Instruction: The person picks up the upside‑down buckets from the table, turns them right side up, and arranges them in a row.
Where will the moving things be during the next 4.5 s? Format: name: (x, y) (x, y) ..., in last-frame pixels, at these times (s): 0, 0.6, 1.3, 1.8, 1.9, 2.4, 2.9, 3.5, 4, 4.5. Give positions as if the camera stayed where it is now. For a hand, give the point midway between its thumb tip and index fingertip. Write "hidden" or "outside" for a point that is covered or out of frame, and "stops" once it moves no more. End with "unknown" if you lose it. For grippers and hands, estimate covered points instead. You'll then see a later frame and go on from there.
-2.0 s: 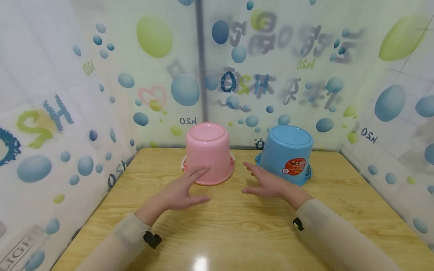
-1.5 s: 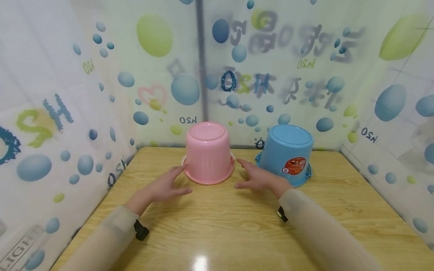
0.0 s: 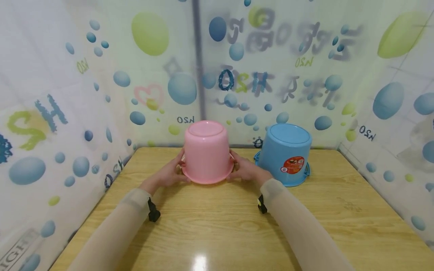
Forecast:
pink plastic bucket: (207, 152) (204, 150) (204, 143) (205, 141) (205, 142) (204, 149) (203, 147) (203, 148) (202, 146) (204, 150)
left hand: (184, 162) (180, 161) (179, 157) (179, 147) (179, 146) (175, 141) (174, 146) (173, 150) (172, 145) (174, 142)
right hand: (223, 162) (222, 159) (224, 152) (227, 145) (227, 144) (226, 142) (227, 140) (227, 147) (227, 144) (227, 142)

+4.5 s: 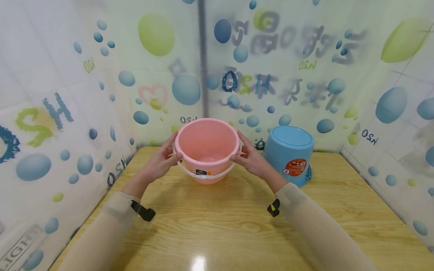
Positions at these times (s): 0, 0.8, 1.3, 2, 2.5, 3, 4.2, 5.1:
left hand: (177, 142) (178, 139) (177, 136) (177, 132) (172, 131) (166, 125) (229, 159) (258, 172)
right hand: (230, 143) (228, 138) (227, 134) (227, 130) (229, 129) (237, 130) (263, 172) (306, 169)

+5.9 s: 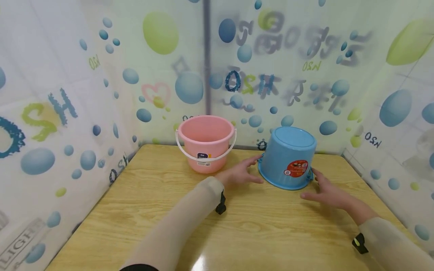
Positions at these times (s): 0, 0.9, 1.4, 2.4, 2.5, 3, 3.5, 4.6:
blue plastic bucket: (288, 158) (287, 158) (287, 158) (286, 146) (286, 144) (287, 140) (285, 145) (284, 155)
left hand: (259, 167) (262, 165) (263, 165) (261, 156) (261, 155) (259, 146) (259, 142) (259, 147)
right hand: (303, 181) (301, 179) (301, 178) (305, 163) (305, 162) (308, 158) (306, 157) (312, 156)

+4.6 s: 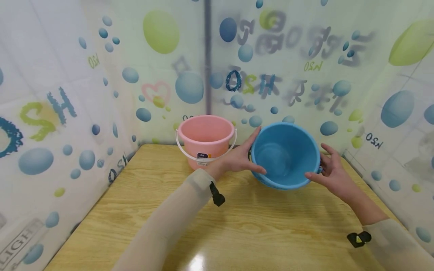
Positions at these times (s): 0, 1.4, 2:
left hand: (260, 147) (259, 143) (257, 139)
right hand: (313, 157) (311, 152) (308, 148)

